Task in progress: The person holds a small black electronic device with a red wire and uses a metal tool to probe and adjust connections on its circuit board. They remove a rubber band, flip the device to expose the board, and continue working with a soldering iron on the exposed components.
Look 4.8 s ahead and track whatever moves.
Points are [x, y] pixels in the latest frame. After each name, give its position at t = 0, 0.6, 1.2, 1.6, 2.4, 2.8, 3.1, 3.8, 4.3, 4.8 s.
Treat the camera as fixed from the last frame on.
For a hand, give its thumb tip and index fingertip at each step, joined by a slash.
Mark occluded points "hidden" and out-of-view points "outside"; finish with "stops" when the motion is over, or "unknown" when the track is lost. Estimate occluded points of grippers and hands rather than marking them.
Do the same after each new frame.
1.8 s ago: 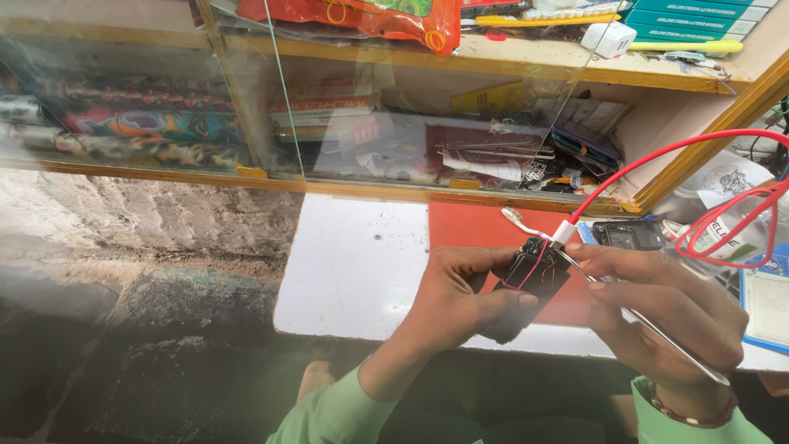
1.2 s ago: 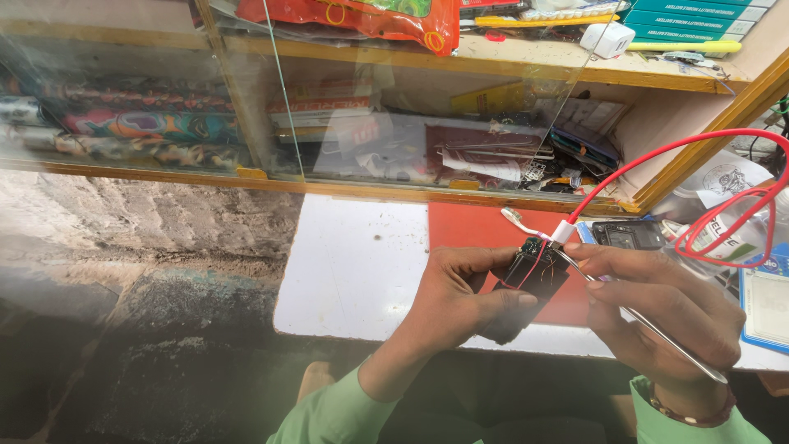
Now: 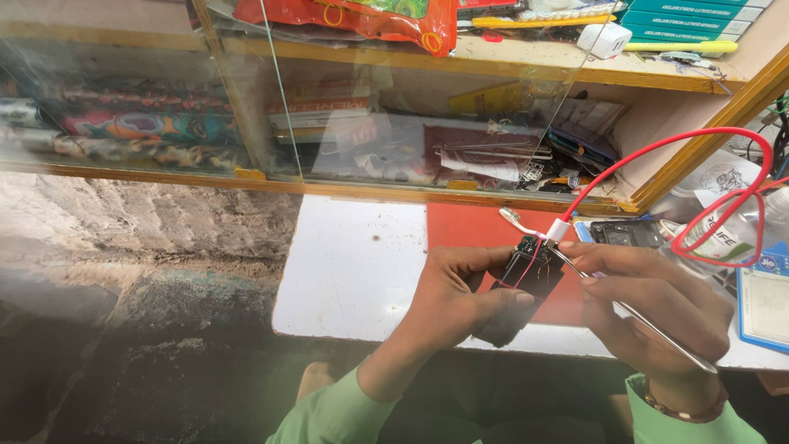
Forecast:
phone circuit board: [521, 285] [519, 285] [521, 285] [521, 285] [487, 286] [482, 283] [483, 281] [478, 289] [483, 284] [489, 267]
black phone battery: [525, 281] [523, 281] [524, 280] [524, 280] [491, 282] [486, 274] [486, 270] [480, 281] [484, 279] [487, 268]
metal tweezers: [632, 311] [630, 307] [629, 304] [629, 304] [610, 289] [594, 265] [564, 256] [604, 256] [607, 259] [610, 262]
red charging cable: [692, 134] [684, 135] [681, 136] [679, 137] [588, 231] [571, 239] [557, 238] [565, 237] [565, 237] [589, 234]
pink rubber band: [529, 266] [528, 264] [528, 264] [528, 264] [491, 266] [483, 264] hidden hidden hidden [491, 258]
pink rubber band: [505, 285] [504, 284] [507, 284] [507, 283] [499, 284] [486, 277] [485, 273] [481, 277] [483, 280] [489, 267]
left hand: [524, 300]/[532, 254] [522, 294]/[534, 259] [520, 295]/[532, 259] [521, 295]/[531, 259] [493, 281]/[496, 267] [489, 278]/[480, 255] [495, 283]/[480, 254] [445, 285]/[434, 269] [510, 311]/[470, 271] [506, 285]/[487, 250]
right hand: [585, 270]/[594, 274] [584, 269]/[593, 274] [585, 271]/[592, 272] [584, 272]/[593, 273] [590, 284]/[594, 279] [574, 266]/[575, 278] [542, 259]/[566, 268] [600, 231]/[612, 246] [553, 268]/[553, 258] [514, 264]/[507, 243]

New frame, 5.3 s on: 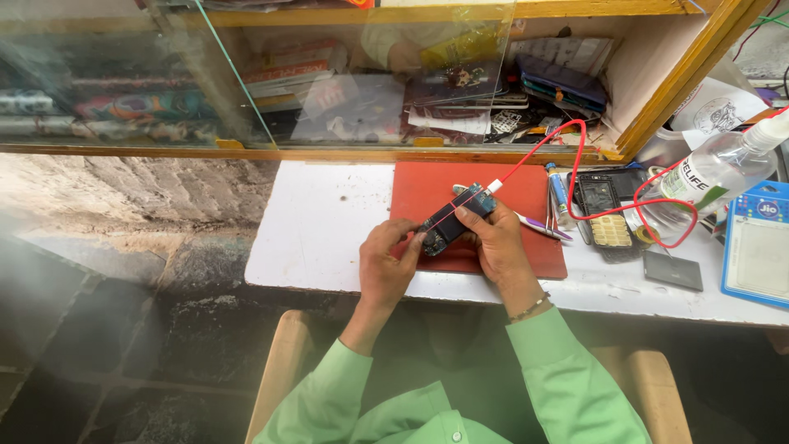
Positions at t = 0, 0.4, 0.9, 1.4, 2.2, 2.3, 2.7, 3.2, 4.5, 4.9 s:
red charging cable: [571, 197] [574, 207] [572, 212] [571, 214] [574, 212] [575, 213] [561, 204] [566, 208] [572, 203] [559, 199]
left hand: [422, 236]/[416, 225] [429, 231]/[426, 223] [444, 222]/[449, 213] [445, 223]/[445, 211] [449, 228]/[436, 203] [444, 231]/[435, 214] [437, 225]/[433, 222] [422, 216]/[417, 217] [423, 230]/[420, 232] [422, 219]/[419, 215]
right hand: [460, 211]/[458, 191] [458, 215]/[459, 192] [477, 200]/[459, 193] [477, 203]/[461, 193] [483, 199]/[467, 197] [484, 198]/[466, 196] [456, 221]/[458, 193] [456, 218]/[457, 193] [465, 213]/[462, 192] [458, 223]/[456, 195]

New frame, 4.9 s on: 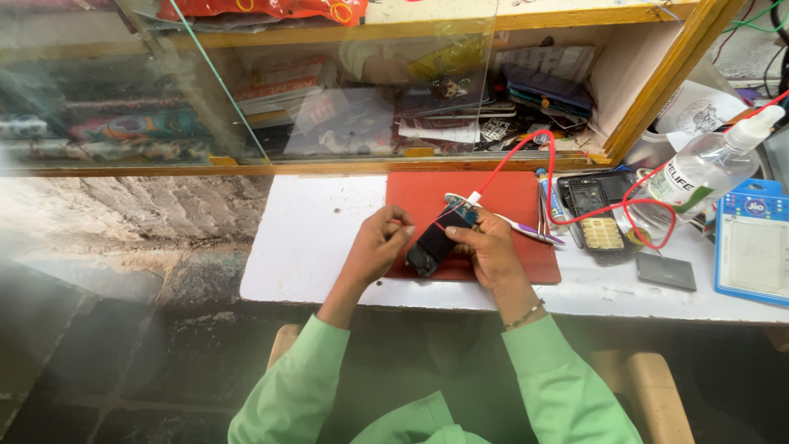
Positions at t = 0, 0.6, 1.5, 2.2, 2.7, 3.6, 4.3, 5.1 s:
phone circuit board: [441, 238] [434, 250] [434, 244] [435, 244] [419, 243] [425, 260] [373, 266] [420, 228]
black phone battery: [444, 234] [435, 245] [436, 240] [436, 240] [420, 242] [428, 257] [375, 260] [420, 225]
red charging cable: [549, 203] [532, 202] [519, 202] [517, 201] [512, 200] [539, 234] [561, 232] [516, 272]
pink rubber band: [429, 222] [422, 189] [360, 199] [366, 201] stops
pink rubber band: [441, 228] [431, 242] [432, 235] [432, 235] [426, 245] [428, 271] [381, 263] [425, 221]
left hand: [413, 229]/[411, 225] [430, 180]/[426, 173] [365, 196]/[365, 187] [433, 203]/[428, 199] [426, 228]/[424, 227] [431, 257]/[424, 255] [375, 246]/[382, 248] [409, 213]/[414, 207]
right hand: [449, 231]/[446, 203] [439, 246]/[442, 209] [443, 239]/[445, 200] [442, 240]/[446, 199] [473, 210]/[462, 199] [461, 222]/[459, 227] [524, 173]/[520, 172] [473, 230]/[453, 229]

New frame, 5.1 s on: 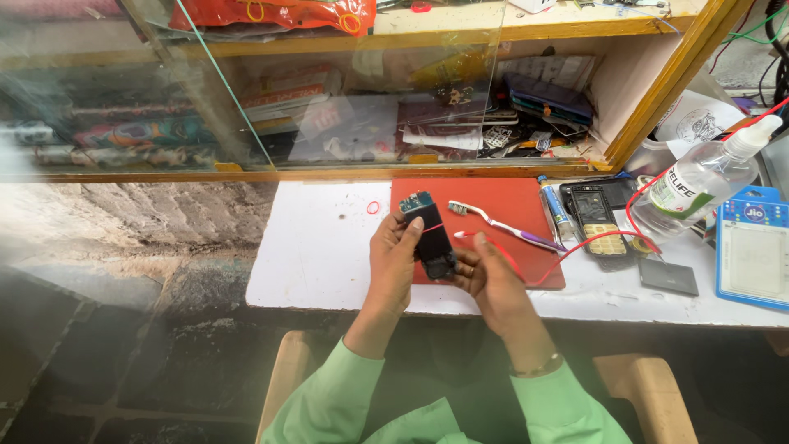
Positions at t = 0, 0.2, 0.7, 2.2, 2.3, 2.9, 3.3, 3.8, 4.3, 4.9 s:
phone circuit board: [428, 234] [410, 232] [422, 255] [418, 237] [414, 233] [418, 241] [413, 241] [413, 222] [418, 225] [420, 274]
black phone battery: [428, 231] [410, 229] [422, 250] [416, 233] [413, 230] [417, 238] [410, 240] [409, 221] [413, 224] [416, 276]
pink rubber band: [433, 227] [415, 227] [428, 247] [424, 248] [424, 251] [424, 254] [423, 256] [436, 248] [409, 221] [429, 280]
left hand: [417, 220]/[421, 214] [401, 216]/[403, 208] [420, 232]/[424, 228] [404, 221]/[409, 209] [398, 217]/[402, 207] [403, 227]/[411, 208] [393, 231]/[397, 218] [388, 222]/[384, 206] [386, 221]/[390, 212] [394, 270]/[405, 258]
right hand: [480, 236]/[459, 235] [471, 267]/[454, 256] [441, 256]/[435, 239] [468, 269]/[464, 261] [465, 274]/[465, 270] [460, 273]/[461, 263] [457, 290]/[457, 284] [466, 277]/[467, 275] [435, 287]/[424, 266] [426, 300]/[440, 272]

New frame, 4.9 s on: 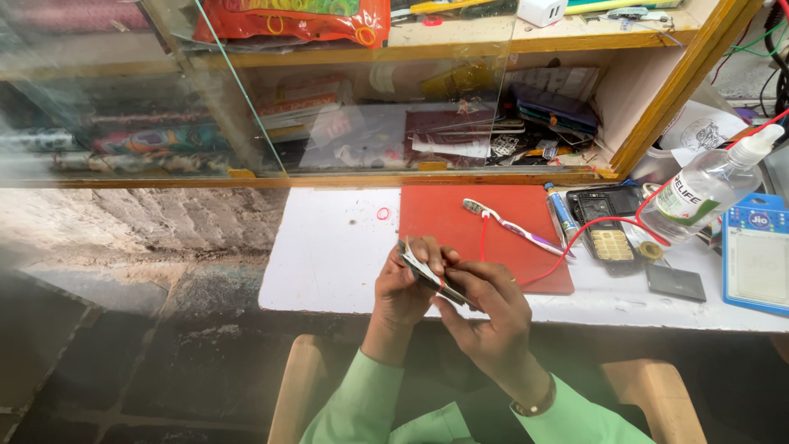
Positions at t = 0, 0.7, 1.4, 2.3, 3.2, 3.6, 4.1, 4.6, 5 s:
phone circuit board: [435, 276] [473, 262] [468, 279] [483, 256] [451, 247] [423, 229] [445, 232] stops
black phone battery: [432, 277] [469, 258] [465, 276] [485, 254] [452, 243] [425, 224] [446, 226] [460, 228] [338, 228]
pink rubber band: [441, 282] [475, 267] [436, 251] [392, 230] [343, 228] stops
left hand: [409, 272]/[420, 260] [429, 261]/[429, 220] [442, 247]/[440, 245] [399, 218]/[399, 220] [437, 233]/[440, 231] [422, 209]/[425, 214] [444, 215]/[448, 220] [433, 213]/[431, 210] [326, 224]/[331, 221]
right hand: [441, 301]/[455, 274] [478, 270]/[490, 255] [467, 286]/[473, 273] [489, 276]/[488, 266] [448, 259]/[451, 249] [486, 237]/[496, 207] [435, 245]/[460, 199] [460, 234]/[472, 213] [468, 235]/[469, 226]

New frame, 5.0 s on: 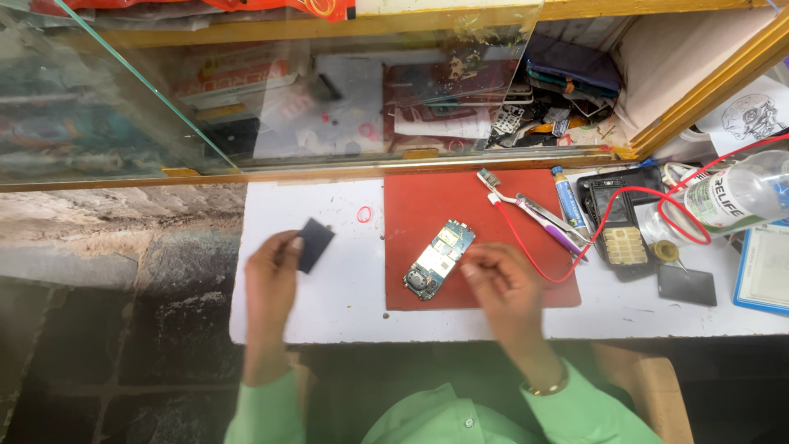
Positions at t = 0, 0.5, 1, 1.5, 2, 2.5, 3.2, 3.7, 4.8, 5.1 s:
phone circuit board: [439, 259] [439, 259] [444, 255] [446, 262] [451, 252] [446, 268] [451, 264] stops
black phone battery: [312, 244] [294, 238] stops
left hand: [297, 246]/[302, 237] [365, 249]/[351, 229] [456, 282]/[431, 246] [461, 287]/[432, 254] [476, 258]/[453, 233] [450, 225]/[450, 227] [450, 249]/[452, 242] [458, 267]/[459, 258] [465, 262]/[458, 250] [473, 282]/[448, 242]
right hand: [470, 269]/[470, 255] [492, 226]/[493, 208] [477, 229]/[480, 199] [576, 225]/[578, 212] [548, 233]/[561, 216] [522, 252]/[531, 235] [476, 252]/[472, 232] [475, 253]/[472, 234] [543, 239]/[544, 229] [677, 250]/[682, 244]

